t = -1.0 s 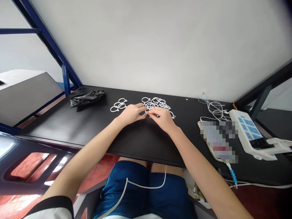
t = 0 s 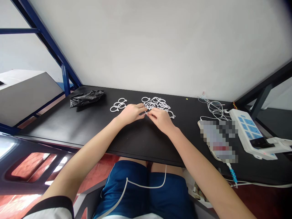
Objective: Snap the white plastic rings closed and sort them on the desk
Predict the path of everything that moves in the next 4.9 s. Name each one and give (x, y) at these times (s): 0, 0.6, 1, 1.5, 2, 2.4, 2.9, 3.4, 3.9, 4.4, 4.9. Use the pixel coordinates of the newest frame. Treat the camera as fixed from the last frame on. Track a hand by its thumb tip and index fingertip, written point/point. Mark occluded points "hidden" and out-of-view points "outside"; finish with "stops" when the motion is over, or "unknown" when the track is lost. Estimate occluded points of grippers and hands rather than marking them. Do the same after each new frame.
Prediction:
white plastic ring: (143, 112) (143, 113) (143, 113) (143, 113) (143, 113) (140, 108) (128, 103) (127, 104) (126, 106) stops
left hand: (145, 114)/(146, 111) (145, 115)/(145, 113) (146, 115)/(145, 113) (145, 115)/(145, 114) (145, 115)/(145, 114) (143, 111)/(143, 108) (134, 106)/(130, 105) (134, 106)/(129, 105) (143, 111)/(143, 112) (151, 112)/(151, 114) (148, 110)/(143, 114)
right hand: (148, 114)/(148, 118) (148, 115)/(148, 119) (148, 115)/(148, 119) (148, 115)/(149, 119) (148, 115)/(148, 119) (149, 112)/(149, 115) (151, 109)/(152, 114) (152, 109)/(152, 113) (152, 110)/(150, 110) (154, 104)/(154, 104) (149, 109)/(150, 108)

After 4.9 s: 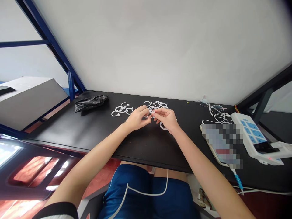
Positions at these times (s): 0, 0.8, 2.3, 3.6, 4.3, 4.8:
white plastic ring: (149, 114) (143, 117) (143, 117) (147, 119) (143, 116) (143, 116)
left hand: (150, 115)/(146, 118) (142, 112)/(145, 116) (139, 108)/(146, 117) (147, 114)/(147, 119) (142, 110)/(145, 115) (143, 110)/(145, 116)
right hand: (152, 114)/(153, 113) (147, 121)/(145, 121) (147, 122)/(148, 127) (148, 122)/(149, 127) (146, 121)/(147, 123) (145, 121)/(146, 122)

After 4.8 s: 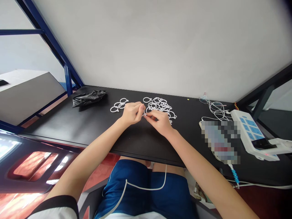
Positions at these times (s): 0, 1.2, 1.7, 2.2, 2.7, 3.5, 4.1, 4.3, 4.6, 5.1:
white plastic ring: (142, 112) (140, 112) (140, 112) (139, 112) (139, 112) (139, 112) (137, 110) (136, 110) (134, 110) (131, 111)
left hand: (143, 106)/(144, 112) (139, 104)/(142, 110) (138, 104)/(142, 110) (138, 104)/(142, 111) (138, 104)/(142, 111) (139, 103)/(142, 110) (140, 103)/(135, 106) (138, 104)/(134, 105) (142, 105)/(142, 105) (149, 115)/(149, 114)
right hand: (145, 117)/(146, 118) (145, 117)/(142, 118) (145, 118)/(143, 119) (145, 118)/(142, 119) (144, 118)/(142, 119) (144, 118)/(142, 119) (150, 115)/(148, 114) (149, 115)/(147, 114) (152, 113)/(150, 113) (155, 110)/(153, 110)

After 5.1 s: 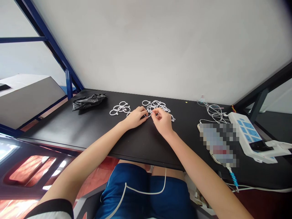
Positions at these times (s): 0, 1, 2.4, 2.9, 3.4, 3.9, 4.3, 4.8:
white plastic ring: (150, 113) (148, 112) (151, 108) (148, 110) (146, 112) (145, 112) stops
left hand: (147, 117)/(148, 117) (147, 114)/(147, 116) (148, 111)/(151, 109) (146, 110)/(150, 109) (146, 112)/(148, 112) (148, 114)/(149, 110) (148, 117)/(151, 101) (147, 113)/(150, 108)
right hand: (153, 113)/(152, 113) (151, 112)/(149, 111) (156, 109)/(153, 109) (149, 114)/(147, 114) (148, 116)/(146, 115) (148, 116)/(145, 116) (151, 114)/(148, 114) (149, 114)/(148, 115)

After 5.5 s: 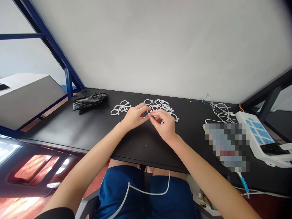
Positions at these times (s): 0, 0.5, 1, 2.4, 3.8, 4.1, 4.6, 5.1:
left hand: (150, 114)/(150, 113) (150, 115)/(151, 112) (148, 116)/(146, 116) (148, 117)/(147, 117) (148, 116)/(145, 119) stops

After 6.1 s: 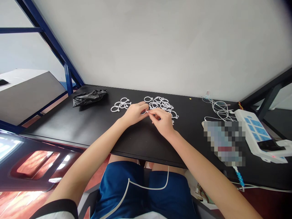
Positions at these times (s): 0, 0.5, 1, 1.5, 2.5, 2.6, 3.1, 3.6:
left hand: (149, 112)/(145, 113) (146, 110)/(144, 110) (144, 112)/(142, 111) (144, 111)/(143, 111) (144, 111)/(142, 111) (144, 110)/(142, 111) (153, 114)/(150, 113) (155, 115)/(151, 116)
right hand: (150, 113)/(148, 115) (156, 112)/(153, 113) (151, 116)/(150, 113) (152, 116)/(150, 113) (161, 104)/(161, 104) stops

